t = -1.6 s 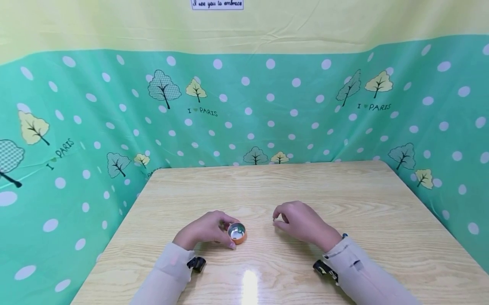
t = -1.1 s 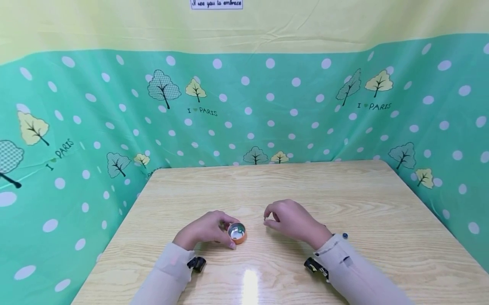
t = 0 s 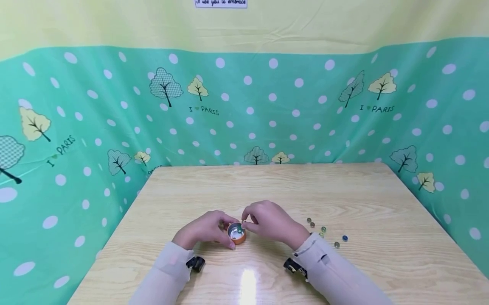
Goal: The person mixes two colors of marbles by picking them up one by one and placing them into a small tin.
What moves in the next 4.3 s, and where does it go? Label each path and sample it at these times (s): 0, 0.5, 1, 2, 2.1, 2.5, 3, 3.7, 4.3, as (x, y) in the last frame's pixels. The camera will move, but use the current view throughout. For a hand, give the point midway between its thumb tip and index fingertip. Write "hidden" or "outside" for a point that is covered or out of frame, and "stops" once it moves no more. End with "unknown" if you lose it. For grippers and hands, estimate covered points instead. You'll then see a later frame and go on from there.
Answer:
right hand: (239, 226) (236, 230) (233, 231) (235, 232) (235, 232) (236, 233) (238, 234) (244, 235) (252, 235)

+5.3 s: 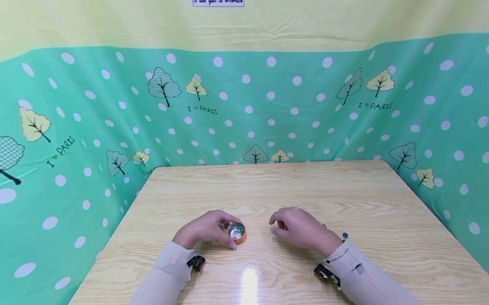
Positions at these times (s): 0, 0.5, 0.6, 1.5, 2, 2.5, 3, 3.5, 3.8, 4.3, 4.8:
right hand: (269, 230) (279, 228) (282, 228) (306, 215) (306, 220) (307, 223) (306, 222) (305, 221) (305, 220) (304, 219) (300, 218)

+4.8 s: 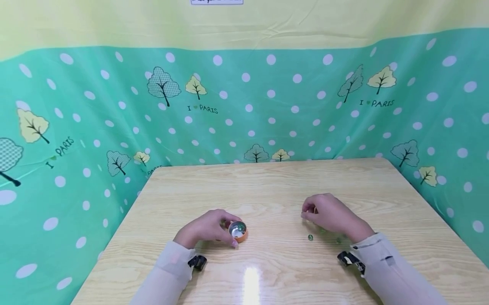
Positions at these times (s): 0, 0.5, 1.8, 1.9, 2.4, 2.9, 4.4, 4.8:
gray-green glass marble: (303, 212) (291, 212) (271, 212) (270, 212) (263, 215) (257, 218) (242, 227) (241, 227)
right hand: (301, 217) (289, 218) (268, 218) (267, 219) (260, 221) (253, 223) (238, 230) (238, 232)

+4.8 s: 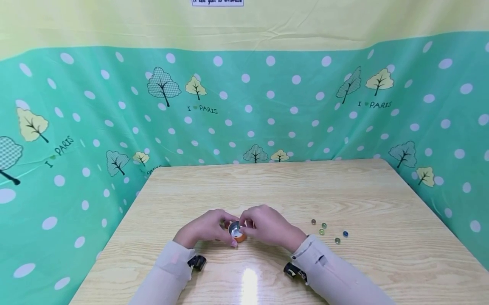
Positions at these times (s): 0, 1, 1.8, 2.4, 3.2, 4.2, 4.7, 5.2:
right hand: (237, 231) (237, 232) (238, 234) (243, 233) (257, 232) (278, 229) (290, 226) (300, 218)

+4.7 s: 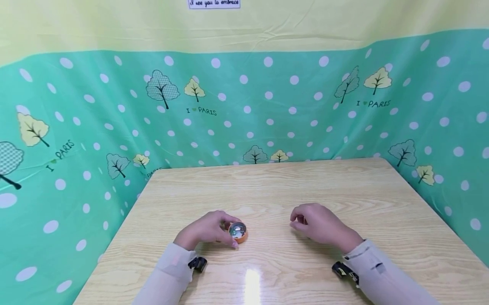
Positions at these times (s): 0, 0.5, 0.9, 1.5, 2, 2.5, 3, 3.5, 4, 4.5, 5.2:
blue glass marble: (345, 233) (345, 233) (345, 233) (345, 233) (345, 233) (345, 233) (345, 232) (342, 228) (340, 224) (339, 222) (325, 213)
right hand: (289, 226) (300, 218) (307, 217) (319, 216) (333, 221) (344, 236) (347, 237) (344, 231) (342, 228) (340, 226) (324, 219)

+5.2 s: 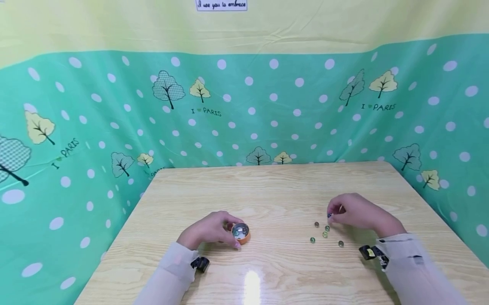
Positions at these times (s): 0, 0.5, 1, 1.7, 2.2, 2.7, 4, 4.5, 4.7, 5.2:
blue glass marble: (329, 215) (312, 213) (297, 214) (283, 217) (273, 219) (264, 220) (249, 229) (249, 230) (249, 230) (245, 236)
right hand: (328, 221) (310, 219) (296, 219) (282, 222) (272, 224) (262, 225) (247, 233) stops

